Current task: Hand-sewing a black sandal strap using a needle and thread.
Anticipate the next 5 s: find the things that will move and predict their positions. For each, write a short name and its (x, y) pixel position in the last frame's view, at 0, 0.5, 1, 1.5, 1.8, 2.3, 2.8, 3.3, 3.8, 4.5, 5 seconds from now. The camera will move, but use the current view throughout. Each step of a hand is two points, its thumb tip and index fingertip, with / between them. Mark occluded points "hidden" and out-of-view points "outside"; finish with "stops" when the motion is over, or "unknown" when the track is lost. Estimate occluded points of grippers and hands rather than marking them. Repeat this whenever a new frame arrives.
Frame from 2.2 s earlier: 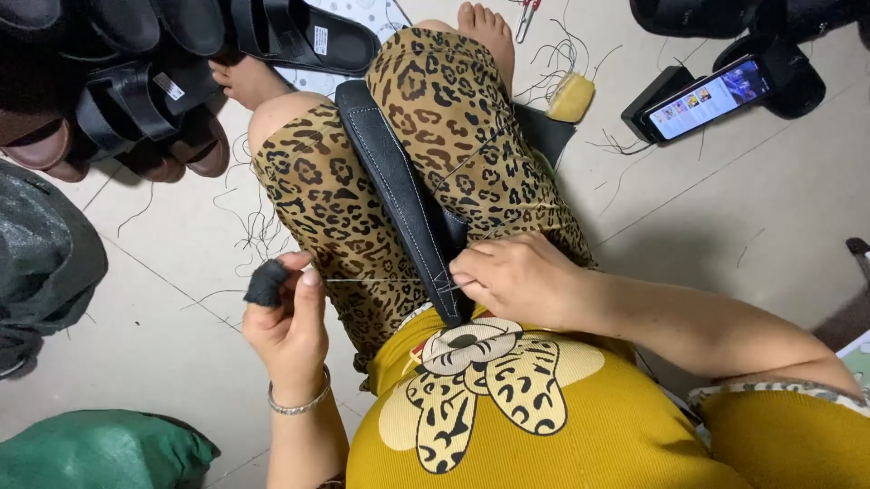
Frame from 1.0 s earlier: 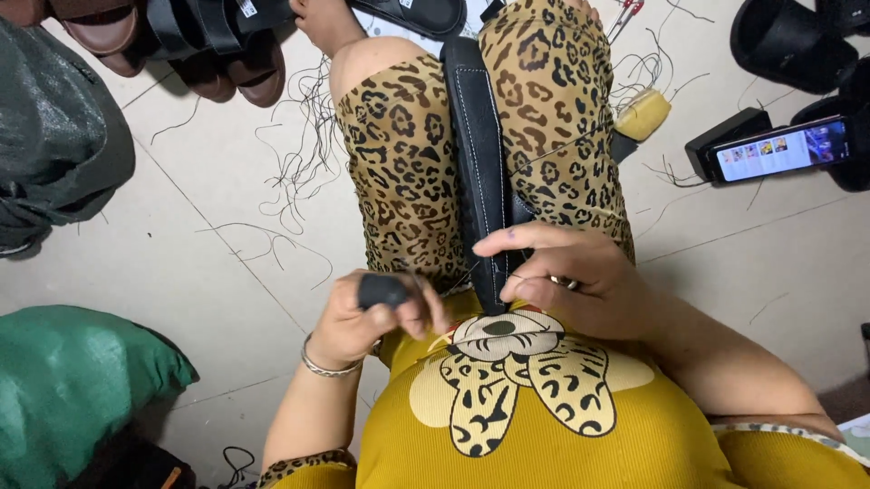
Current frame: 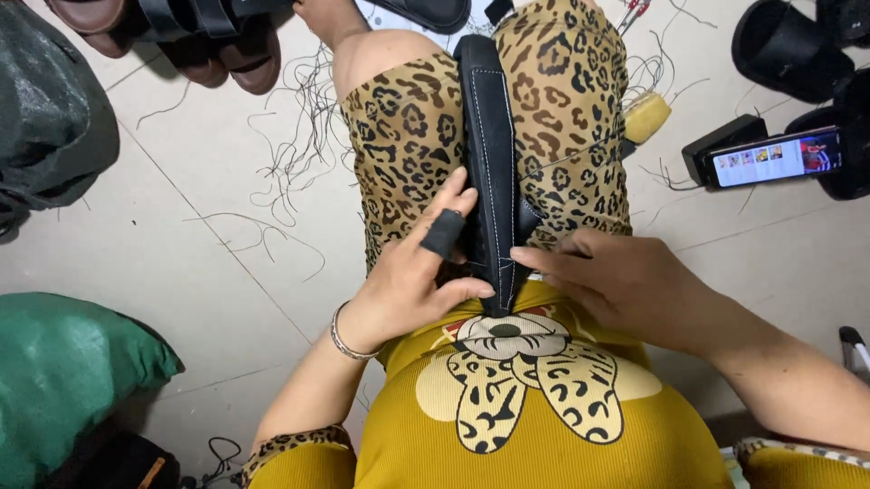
sewing awl with hooked needle: (557, 255) (502, 256) (514, 265) (584, 287) (531, 264) (558, 266) (593, 268) (684, 193) (552, 238) (525, 236) (634, 239)
thin sewing thread: (500, 264) (500, 264) (476, 259) (412, 251) (423, 250) (502, 256) (478, 259) (492, 252) (489, 250) (457, 259) (483, 242)
left hand: (491, 293)/(474, 194) (497, 284)/(474, 196) (476, 269)/(476, 261) (349, 228)/(340, 213) (349, 238)/(333, 221) (414, 272)/(415, 246) (473, 290)/(427, 301) (309, 227)/(283, 191) (497, 283)/(475, 180) (410, 290)/(416, 293) (432, 241)/(426, 213)
right hand: (563, 289)/(516, 265) (511, 270)/(519, 249) (518, 277)/(505, 241) (551, 298)/(532, 309) (553, 254)/(529, 228) (771, 116)/(792, 98) (570, 269)/(546, 301) (656, 175)/(647, 148) (566, 266)/(525, 247) (529, 254)/(519, 228) (647, 268)/(615, 208)

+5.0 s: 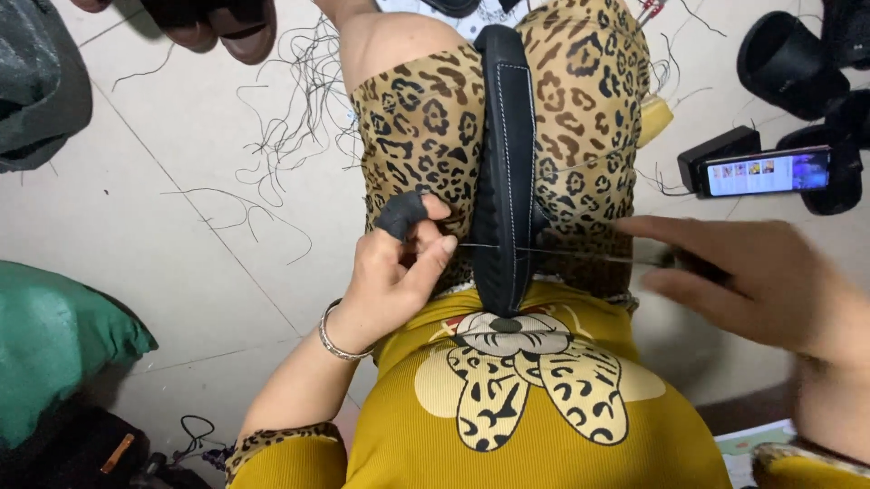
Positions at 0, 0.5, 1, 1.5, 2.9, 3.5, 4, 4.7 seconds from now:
sewing awl with hooked needle: (646, 257) (540, 268) (765, 140) (549, 268) hidden hidden hidden (575, 251)
thin sewing thread: (496, 247) (483, 249) (500, 254) (511, 257) (478, 250) (444, 244) (444, 245) (508, 253)
left hand: (446, 242)/(443, 214) (424, 245)/(418, 214) (297, 205)/(299, 179) (476, 328)/(492, 270) (396, 258)/(418, 239) (280, 205)/(286, 187) (296, 193)/(279, 166) (506, 288)/(491, 184)
right hand: (657, 287)/(629, 225) (554, 261)/(540, 253) (750, 112)/(747, 115) (537, 273)/(527, 245) (556, 225)/(544, 263) (550, 225)/(540, 259) (547, 227)/(538, 262) (589, 275)/(543, 246)

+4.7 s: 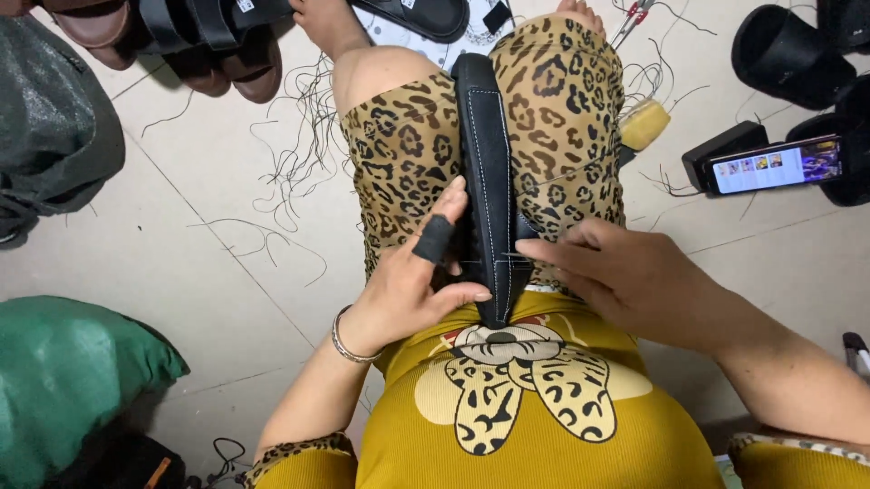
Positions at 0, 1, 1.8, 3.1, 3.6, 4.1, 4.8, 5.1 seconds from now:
sewing awl with hooked needle: (555, 255) (521, 246) (537, 257) (477, 264) (618, 270) (594, 265) (577, 259) (565, 266)
thin sewing thread: (487, 262) (459, 258) (464, 255) (440, 261) (491, 266) (501, 265) (498, 259) (485, 260)
left hand: (490, 296)/(464, 197) (437, 293)/(440, 289) (472, 284)/(445, 212) (427, 266)/(420, 243) (440, 267)/(436, 249) (491, 304)/(480, 311) (491, 304)/(488, 297) (509, 303)/(499, 310)
right hand: (571, 279)/(523, 252) (524, 260)/(514, 233) (558, 269)/(515, 249) (487, 263)/(505, 261) (605, 278)/(591, 237) (554, 278)/(543, 259) (534, 263)/(533, 270) (520, 272)/(518, 272)

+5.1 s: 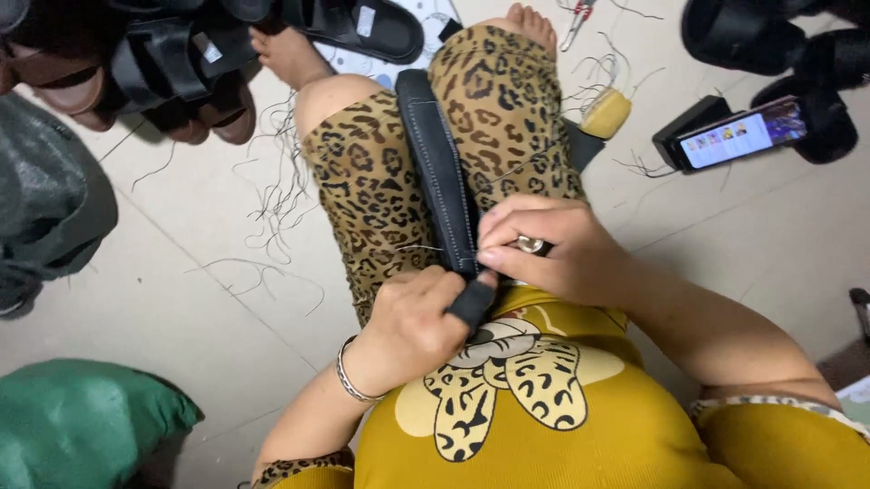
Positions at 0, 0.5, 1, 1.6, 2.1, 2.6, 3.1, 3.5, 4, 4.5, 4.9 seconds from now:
black sandal with white stitching: (442, 190) (439, 194) (439, 194) (439, 194) (439, 194) (406, 195) (408, 193) (421, 205) (440, 202) (438, 199) (442, 189)
sewing awl with hooked needle: (527, 244) (517, 267) (846, 16) (526, 272) (585, 174) (535, 252) (541, 254) (572, 230) (534, 247) (512, 245) (452, 252)
thin sewing thread: (449, 251) (442, 261) (481, 244) (433, 249) (434, 247) (442, 221) (448, 233) (460, 232) (451, 259) stops
left hand: (476, 288)/(472, 298) (447, 375)/(432, 381) (426, 291)/(401, 318) (242, 179)/(290, 160) (233, 205)/(190, 187) (448, 258)/(371, 189) (427, 261)/(370, 201) (463, 269)/(438, 256) (425, 281)/(387, 212) (449, 296)/(405, 193) (458, 279)/(409, 188)
right hand: (485, 257)/(484, 258) (492, 291)/(478, 297) outside (502, 286)/(490, 305) (545, 165)/(534, 154) (511, 247)/(494, 244) (514, 255)/(497, 248) (538, 227)/(524, 210) (532, 259)/(500, 235) (527, 285)/(473, 253) (472, 257)/(468, 242)

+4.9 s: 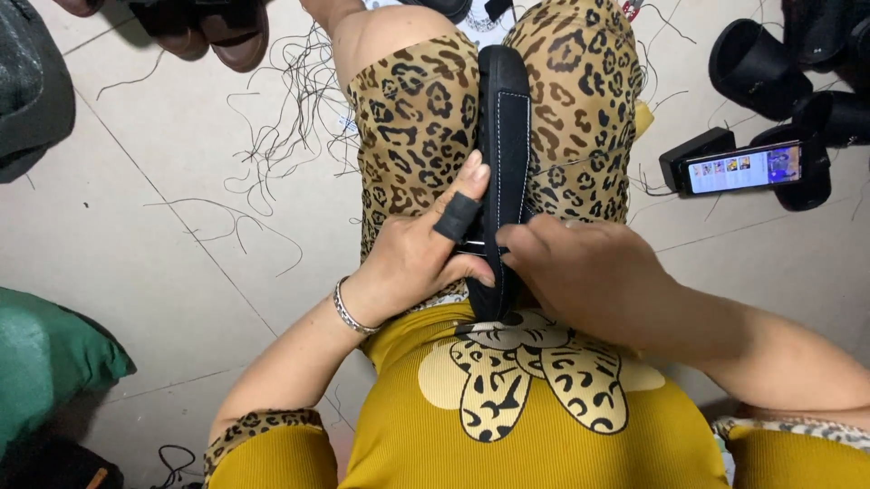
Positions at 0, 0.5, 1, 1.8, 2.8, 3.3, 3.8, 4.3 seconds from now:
black sandal with white stitching: (504, 179) (500, 189) (499, 190) (488, 185) (516, 198) (516, 198) (516, 198) (507, 192)
sewing awl with hooked needle: (500, 246) (519, 257) (581, 270) (566, 255) (710, 144) (533, 295) (670, 189) (559, 246)
thin sewing thread: (478, 250) (472, 250) (481, 250) (485, 251) (486, 257) (472, 257) (503, 256) (496, 249)
left hand: (496, 275)/(478, 169) (457, 257)/(467, 238) (433, 235)/(433, 207) (500, 296)/(489, 304) (421, 260)/(420, 271) (392, 209)/(347, 249) (274, 95)/(300, 111) (496, 286)/(480, 170)
right hand: (519, 256)/(522, 239) (521, 268)/(516, 230) (557, 283)/(542, 282) (534, 259)/(532, 266) (692, 110)/(694, 118) (540, 306)/(531, 304) (629, 182)/(617, 193) (567, 277)/(524, 245)

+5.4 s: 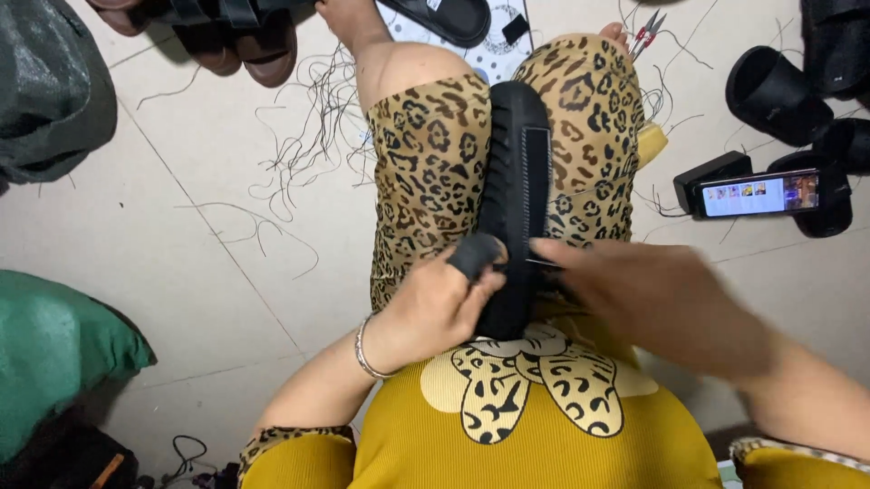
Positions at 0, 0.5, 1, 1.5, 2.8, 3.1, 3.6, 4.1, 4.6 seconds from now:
sewing awl with hooked needle: (557, 265) (613, 284) (564, 302) (514, 287) hidden (716, 190) (571, 245) (542, 242) (513, 243)
thin sewing thread: (514, 262) (465, 244) (447, 255) (452, 254) (480, 209) (518, 248) (504, 239) (504, 239) (486, 242)
left hand: (489, 276)/(491, 254) (340, 174)/(339, 164) (65, 188)/(86, 131) (32, 153)/(35, 111) (326, 81)/(366, 95) (269, 119)/(258, 101) (498, 285)/(495, 166) (500, 281)/(493, 166) (397, 267)/(410, 267)
right hand: (577, 273)/(557, 250) (574, 298)/(569, 313) (539, 330)/(529, 331) (512, 278)/(514, 270) (554, 278)/(572, 287) (690, 182)/(717, 121) (572, 299)/(528, 240) (549, 271)/(535, 240) (518, 253)/(515, 211)

